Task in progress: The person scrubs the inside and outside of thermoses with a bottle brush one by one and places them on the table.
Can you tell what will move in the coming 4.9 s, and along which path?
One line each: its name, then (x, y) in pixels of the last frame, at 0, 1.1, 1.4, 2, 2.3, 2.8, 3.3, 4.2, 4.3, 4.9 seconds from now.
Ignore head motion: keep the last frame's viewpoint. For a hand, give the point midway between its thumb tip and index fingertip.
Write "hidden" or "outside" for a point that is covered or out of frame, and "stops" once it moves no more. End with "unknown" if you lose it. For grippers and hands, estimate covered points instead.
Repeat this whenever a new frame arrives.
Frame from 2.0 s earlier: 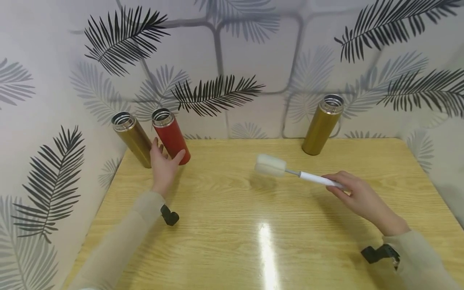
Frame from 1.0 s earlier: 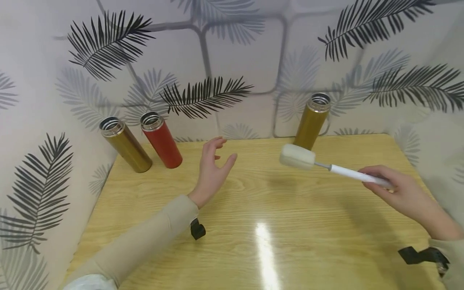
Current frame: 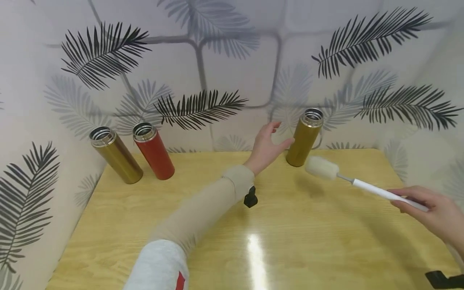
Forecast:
gold thermos: (304, 139) (305, 140) (299, 143) (275, 157) (258, 169) (242, 184) (242, 192) (245, 192) stops
white bottle brush with sponge head: (359, 184) (356, 194) (359, 192) (353, 187) (346, 181) (333, 179) (327, 170) (338, 142) (337, 140) (304, 140)
left hand: (283, 131) (304, 127) (300, 130) (279, 144) (263, 155) (246, 169) (244, 178) (246, 180) stops
right hand: (380, 191) (379, 193) (383, 189) (378, 181) (372, 176) (353, 169) (345, 155) (372, 123) (374, 121) (343, 117)

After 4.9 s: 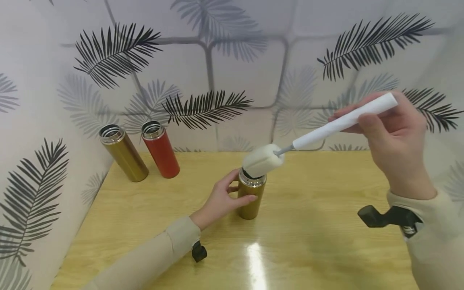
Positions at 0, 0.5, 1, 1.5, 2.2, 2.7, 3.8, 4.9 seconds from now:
gold thermos: (251, 193) (251, 191) (251, 191) (251, 190) (249, 189) (246, 175) (240, 175) (229, 168)
white bottle brush with sponge head: (312, 137) (297, 136) (283, 137) (265, 154) (261, 166) (259, 163) (267, 170) (267, 157)
left hand: (253, 179) (252, 179) (252, 179) (252, 179) (253, 179) (250, 175) (248, 173) (239, 166)
right hand: (350, 115) (321, 113) (293, 117) (270, 132) (264, 147) (266, 152) (284, 156) (297, 144)

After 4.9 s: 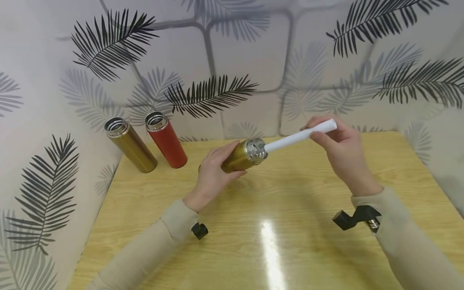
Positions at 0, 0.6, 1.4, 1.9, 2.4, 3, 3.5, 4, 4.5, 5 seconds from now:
white bottle brush with sponge head: (273, 146) (266, 148) (278, 140) (299, 133) (319, 130) (320, 116) (317, 120) (324, 131) (318, 133) (315, 120)
right hand: (304, 131) (282, 139) (308, 124) (330, 118) (358, 112) (364, 106) (354, 111) (354, 119) (353, 116) (354, 110)

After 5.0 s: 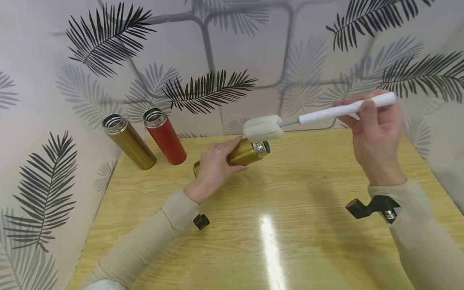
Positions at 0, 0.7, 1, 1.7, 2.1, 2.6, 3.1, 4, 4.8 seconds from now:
gold thermos: (232, 158) (235, 156) (239, 159) (244, 161) (243, 161) (245, 159) (238, 150) (239, 148) (243, 159)
white bottle brush with sponge head: (315, 116) (326, 126) (330, 120) (306, 119) (300, 129) (295, 134) (287, 165) (291, 158) (292, 133)
left hand: (245, 152) (239, 144) (238, 141) (240, 140) (239, 139) (240, 137) (231, 131) (230, 131) (240, 142)
right hand: (354, 105) (357, 115) (365, 112) (344, 130) (324, 138) (310, 147) (302, 169) (303, 163) (305, 146)

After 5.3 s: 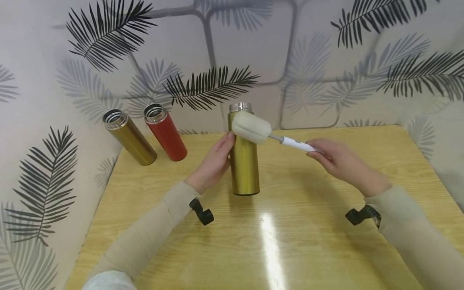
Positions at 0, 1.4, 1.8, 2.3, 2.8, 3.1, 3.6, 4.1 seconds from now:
gold thermos: (244, 150) (242, 139) (246, 149) (248, 153) (245, 148) (240, 143) (237, 137) (245, 145)
white bottle brush with sponge head: (289, 142) (294, 156) (296, 141) (300, 131) (293, 143) (290, 160) (292, 170) (299, 151)
left hand: (238, 134) (233, 126) (239, 132) (245, 138) (240, 133) (235, 129) (230, 124) (238, 130)
right hand: (302, 152) (306, 160) (307, 148) (312, 142) (305, 150) (302, 163) (305, 169) (310, 155)

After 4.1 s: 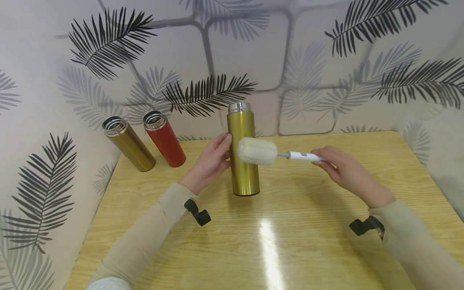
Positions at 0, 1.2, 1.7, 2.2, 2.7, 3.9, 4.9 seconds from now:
gold thermos: (243, 150) (245, 152) (238, 143) (243, 149) (246, 159) (242, 146) (236, 140)
white bottle brush with sponge head: (296, 155) (294, 153) (291, 178) (295, 167) (300, 147) (293, 159) (293, 161)
left hand: (236, 136) (240, 142) (232, 133) (235, 139) (246, 149) (236, 138) (228, 134)
right hand: (307, 159) (303, 159) (303, 177) (307, 169) (312, 154) (304, 165) (302, 163)

